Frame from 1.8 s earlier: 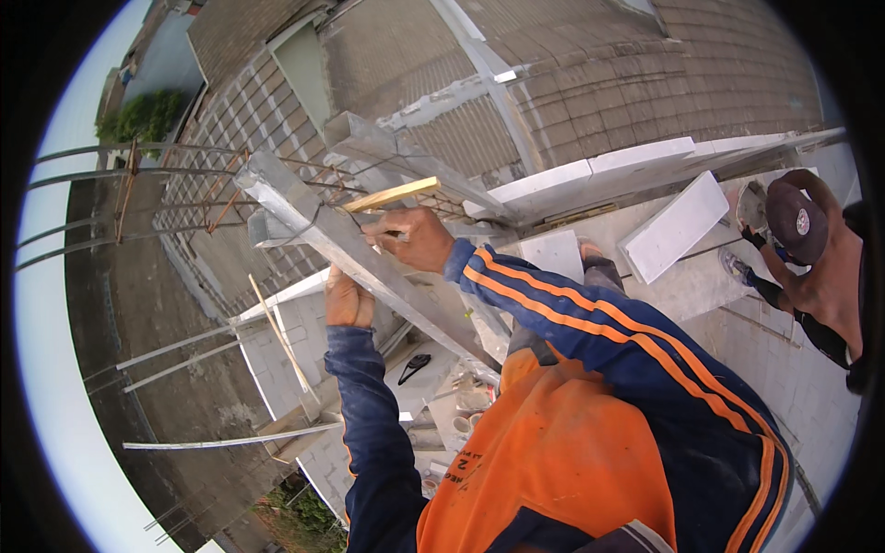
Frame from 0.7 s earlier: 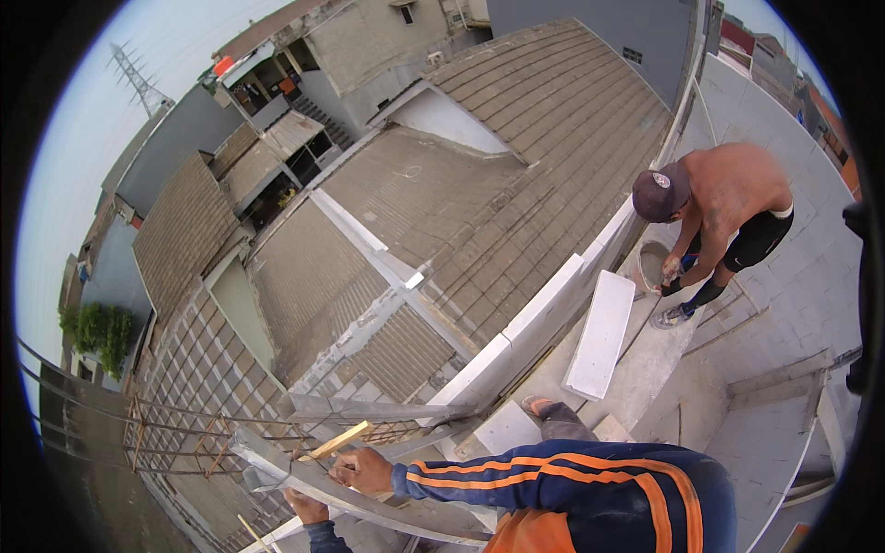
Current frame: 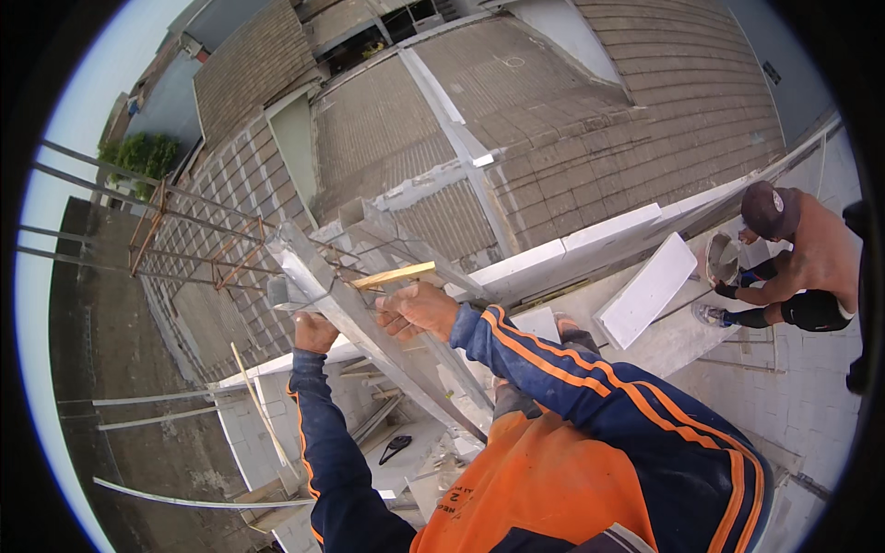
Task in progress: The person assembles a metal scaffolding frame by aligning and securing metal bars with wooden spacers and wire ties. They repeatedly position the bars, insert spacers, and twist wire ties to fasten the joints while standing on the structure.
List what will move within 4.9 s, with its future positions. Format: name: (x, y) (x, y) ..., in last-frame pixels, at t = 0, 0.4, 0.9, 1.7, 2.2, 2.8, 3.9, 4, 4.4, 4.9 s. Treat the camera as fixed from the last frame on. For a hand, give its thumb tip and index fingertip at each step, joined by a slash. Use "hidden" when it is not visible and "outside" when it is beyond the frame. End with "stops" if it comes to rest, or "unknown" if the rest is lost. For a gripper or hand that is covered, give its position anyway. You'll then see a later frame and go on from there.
short yellow wooden spacer: (393, 275) (393, 275) (393, 275) (393, 275) (340, 279) (348, 273) (421, 259) (419, 260) (415, 257) (410, 271)
left hand: (330, 319)/(332, 309) (333, 324)/(333, 313) (327, 322)/(330, 302) (374, 307)/(351, 265) (370, 302)/(352, 260) (355, 278)/(356, 262) (356, 283)/(354, 265) (355, 283)/(353, 265) (359, 282)/(368, 276) (347, 290)/(350, 279)
right hand: (382, 305)/(382, 316) (394, 313)/(382, 303) (370, 309)/(373, 305) (412, 270)/(403, 262) (414, 260)/(397, 251) (412, 259)/(395, 249) (444, 261)/(445, 251) (439, 261)/(438, 251) (435, 257)/(430, 246) (435, 276)/(430, 263)

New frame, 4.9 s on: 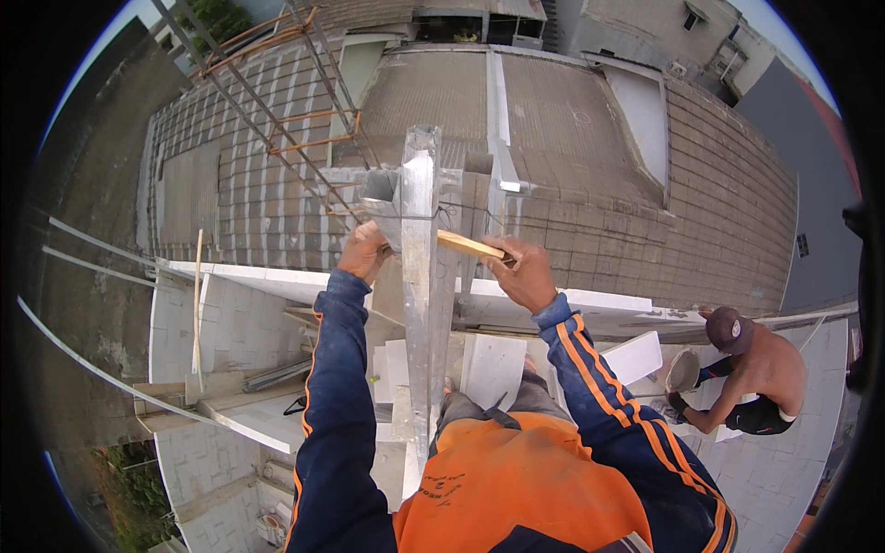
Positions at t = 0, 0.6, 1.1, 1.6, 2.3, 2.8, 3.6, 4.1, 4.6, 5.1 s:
short yellow wooden spacer: (470, 245) (448, 237) (460, 233) stops
left hand: (388, 230)/(395, 222) (363, 243)/(370, 233) (384, 259)/(370, 242) (351, 253)/(355, 234) (314, 253)/(313, 226) (320, 241)/(322, 209) (346, 264)/(343, 246) (360, 256)/(360, 228) (376, 254)/(370, 243) (377, 246)/(376, 219)
right hand: (487, 261)/(488, 247) (475, 248)/(472, 233) (482, 248)/(481, 230) (428, 280)/(420, 258) (397, 261)/(403, 262) (378, 236)/(382, 247) (487, 335)/(482, 333) (433, 279)/(426, 255) (415, 265)/(421, 260) (421, 258)/(415, 269)

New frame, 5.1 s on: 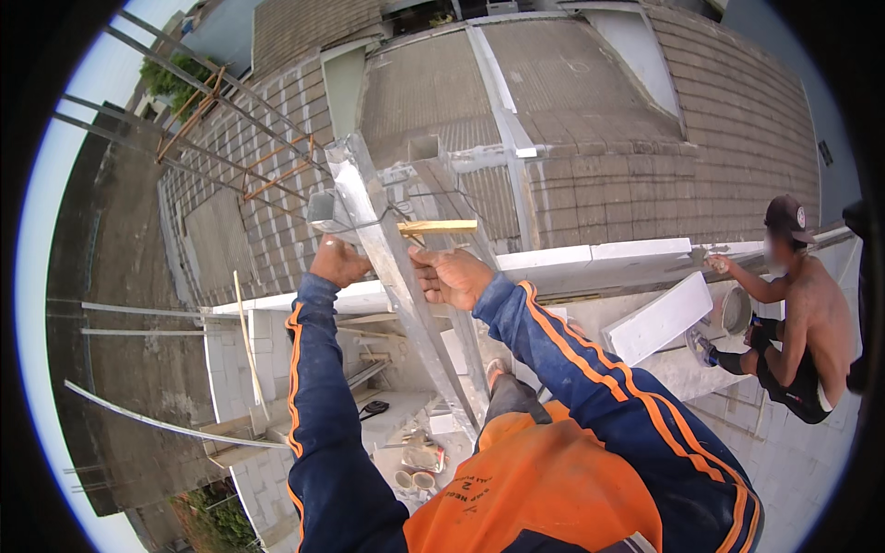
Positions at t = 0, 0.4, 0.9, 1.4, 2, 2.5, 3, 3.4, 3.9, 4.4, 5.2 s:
left hand: (374, 252)/(369, 226) (381, 256)/(376, 232) (386, 257)/(374, 226) (372, 268)/(371, 248) (339, 292)/(321, 275) (435, 358)/(394, 363) (437, 359)/(401, 368) (448, 356)/(408, 354) (451, 357)/(409, 344) (452, 341)/(411, 337) (615, 427)/(618, 426)
right hand: (412, 254)/(410, 266) (419, 270)/(414, 254) (410, 255)/(409, 266) (442, 260)/(436, 279) (617, 322)/(610, 328) (634, 269)/(628, 276) (633, 270)/(629, 274) (628, 271)/(627, 275) (587, 274)/(586, 278) (606, 282)/(606, 285) (572, 338)/(574, 335)

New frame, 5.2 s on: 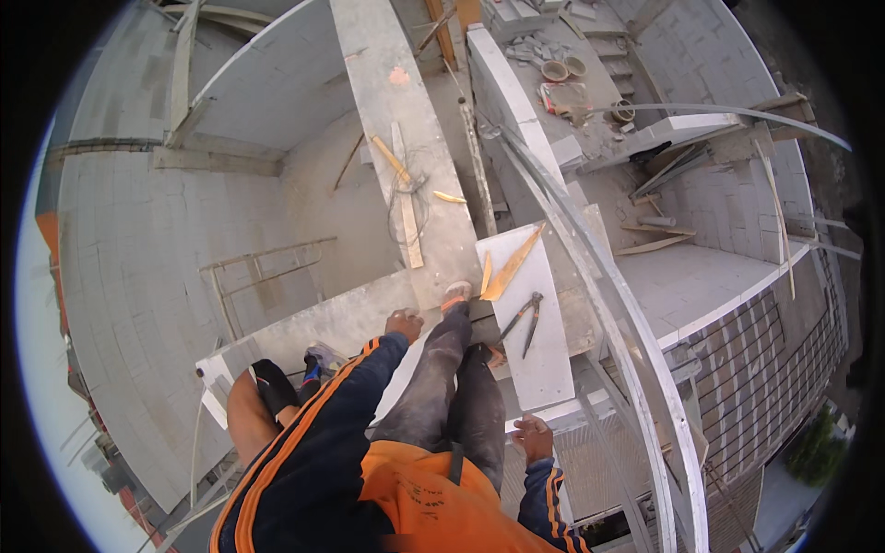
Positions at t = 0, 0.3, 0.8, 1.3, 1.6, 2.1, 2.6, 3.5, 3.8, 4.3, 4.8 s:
coil of thin tie wire: (404, 214) (404, 214) (404, 214) (415, 219) (415, 211) (431, 219) (415, 206) (433, 196) (392, 174) (423, 204) (415, 157)
single length of tie wire: hidden hidden hidden (422, 256) (436, 277) (474, 353) (458, 351) (468, 362) hidden hidden hidden
left hand: (427, 319)/(419, 311) (401, 247)/(379, 257) (400, 237)/(405, 239) (423, 250)/(419, 245) (414, 236)/(421, 239) (431, 239)/(435, 244) (415, 209)/(422, 219) (419, 190)/(424, 196) (363, 161)/(379, 162) (429, 233)/(418, 228) (471, 255)/(504, 243)
right hand: (527, 422)/(522, 419) (515, 431)/(513, 431) (440, 270)/(440, 256) (427, 275)/(425, 271) (444, 290)/(447, 286) (483, 381)/(487, 380) (468, 369)/(458, 374) (516, 377)/(505, 396) (547, 397)/(533, 417) (545, 365)/(531, 382) (536, 361)/(530, 355)

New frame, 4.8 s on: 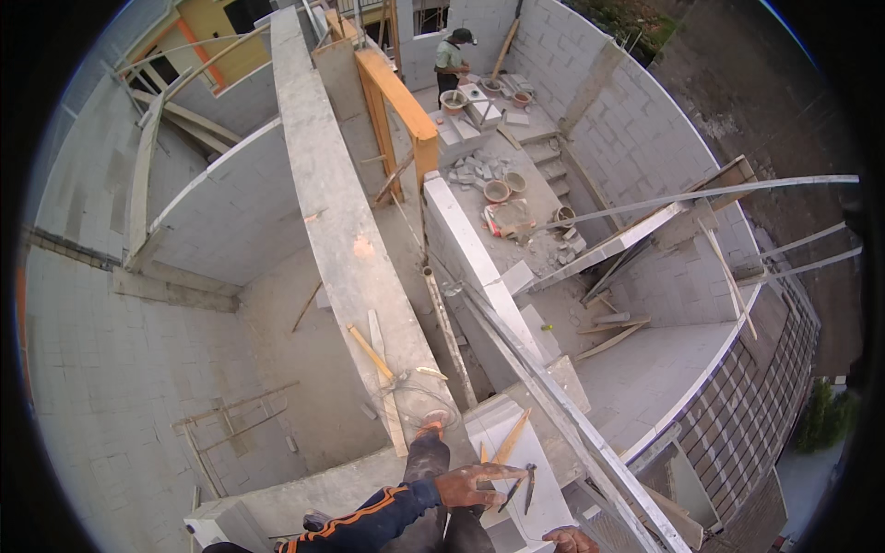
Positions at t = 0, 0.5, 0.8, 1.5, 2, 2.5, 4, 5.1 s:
left hand: (495, 497)/(516, 473) (570, 525)/(569, 523) outside outside unknown
right hand: (556, 551)/(550, 546) outside outside unknown

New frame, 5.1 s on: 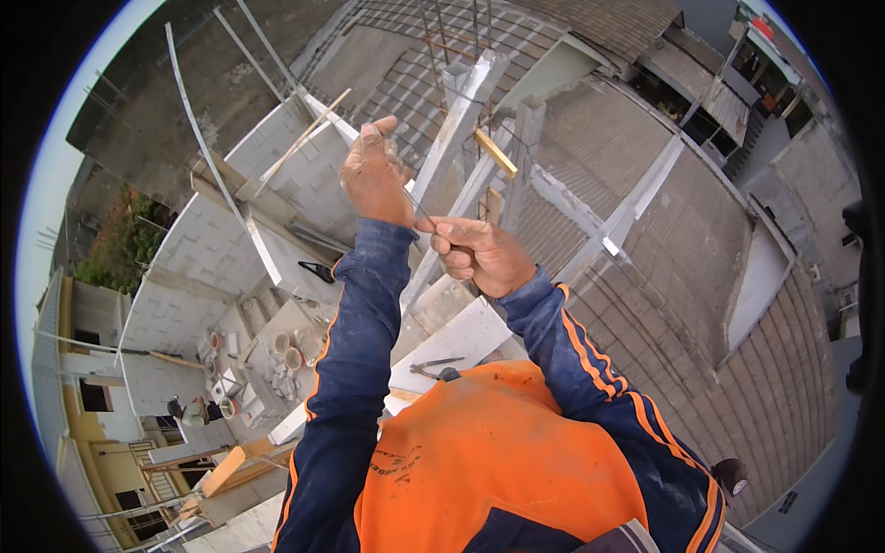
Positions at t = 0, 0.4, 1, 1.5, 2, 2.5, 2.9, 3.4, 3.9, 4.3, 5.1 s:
single length of tie wire: (413, 202) (426, 222) (524, 295) hidden hidden hidden (485, 190) (488, 189) (490, 179) (493, 176) hidden
left hand: (366, 124)/(393, 123) (380, 145)/(404, 141) (483, 190)/(476, 181) (493, 163)/(482, 149) (492, 144)/(475, 136) (496, 139)/(493, 138) (488, 148)/(488, 148) (483, 163)/(484, 155) (484, 173)/(491, 156) (491, 179)/(494, 154) (513, 168)/(507, 157)
right hand: (447, 223)/(423, 226) (462, 254)/(444, 257) (526, 286)/(520, 281) (488, 207)/(483, 201) (481, 194)/(477, 185) (485, 187)/(478, 181) (497, 203)/(490, 202) (498, 189)/(492, 189) (489, 186)/(483, 189) (497, 178)/(491, 191) (505, 157)/(522, 158)

